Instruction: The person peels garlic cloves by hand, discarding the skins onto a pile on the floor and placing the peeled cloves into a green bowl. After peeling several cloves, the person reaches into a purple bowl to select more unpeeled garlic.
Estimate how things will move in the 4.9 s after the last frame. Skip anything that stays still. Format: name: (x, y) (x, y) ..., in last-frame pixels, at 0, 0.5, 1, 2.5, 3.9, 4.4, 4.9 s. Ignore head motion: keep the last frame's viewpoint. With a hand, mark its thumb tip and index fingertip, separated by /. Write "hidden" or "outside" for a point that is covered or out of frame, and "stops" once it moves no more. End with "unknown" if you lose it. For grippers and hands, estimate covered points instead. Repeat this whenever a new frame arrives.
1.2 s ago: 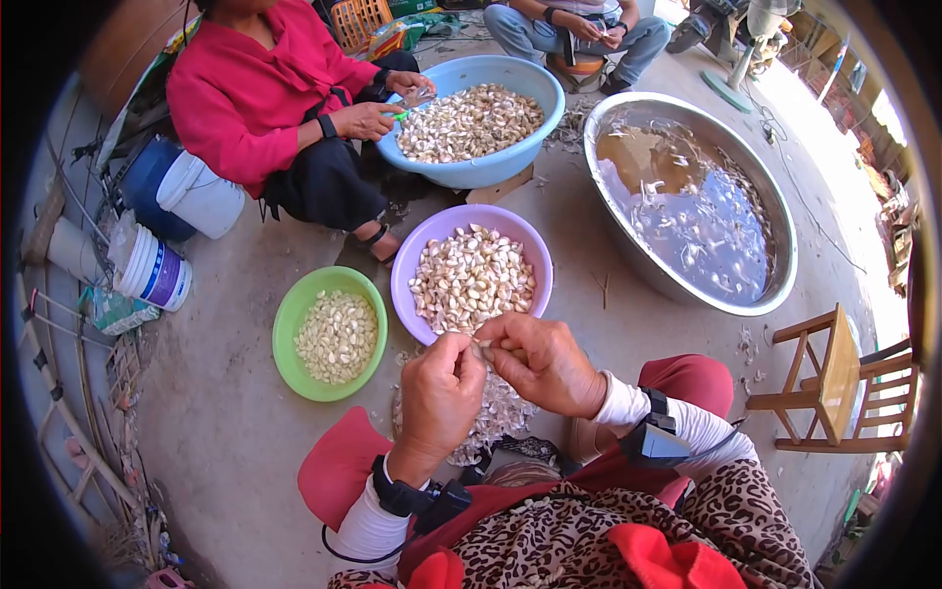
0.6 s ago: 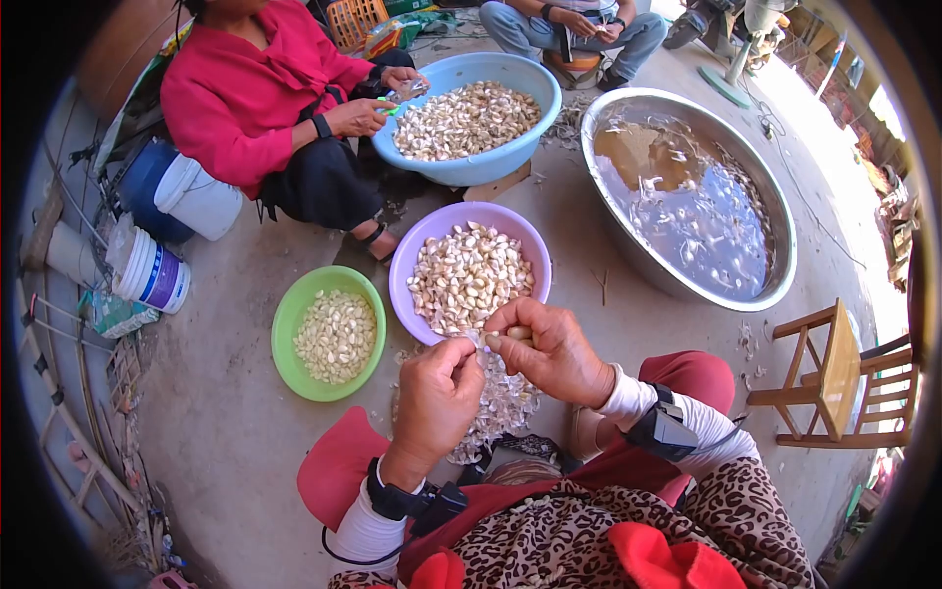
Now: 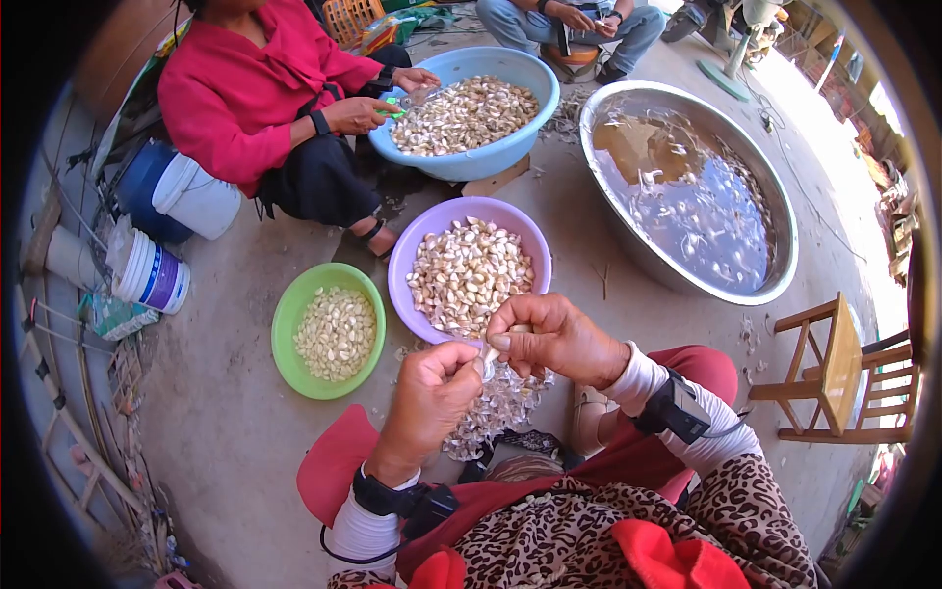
pale peeled garlic clove: (518, 328) (520, 325) (528, 345) (525, 348) (518, 339) (520, 337) (526, 329)
left hand: (482, 364)/(490, 370) (478, 356)/(488, 360) (480, 355)/(484, 354) (475, 350)/(479, 349) (472, 364)/(474, 358) (481, 370)/(483, 367) (465, 376)/(463, 363)

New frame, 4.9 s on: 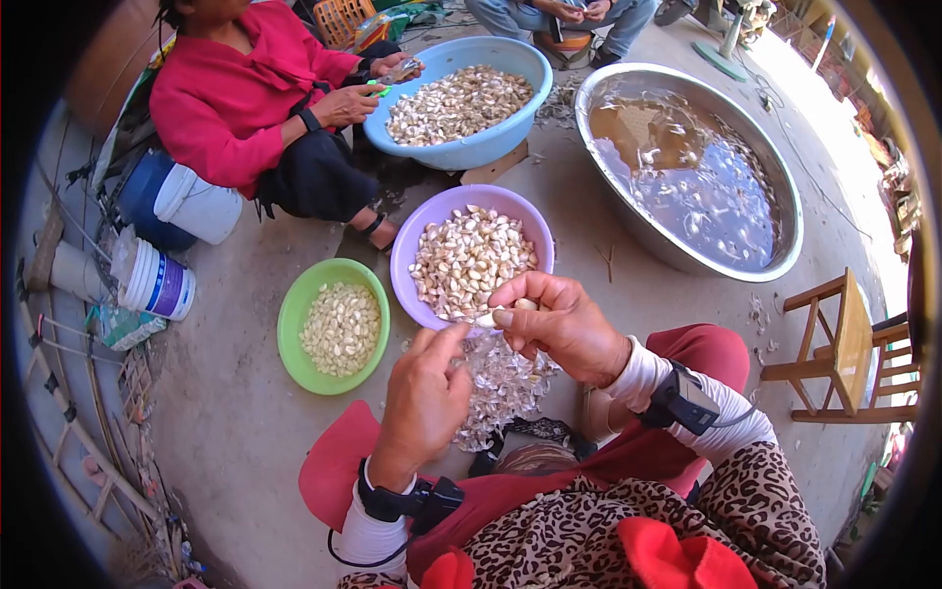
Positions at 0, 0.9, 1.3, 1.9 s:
garlic clove: (486, 320) (472, 340) (474, 333) (479, 334)
pale peeled garlic clove: (524, 305) (517, 320) stops
left hand: (464, 357)/(461, 344) (472, 350)/(474, 334) stops
right hand: (503, 313)/(495, 309) (491, 339)/(486, 332) (489, 335)/(481, 328) (490, 337)/(490, 328)

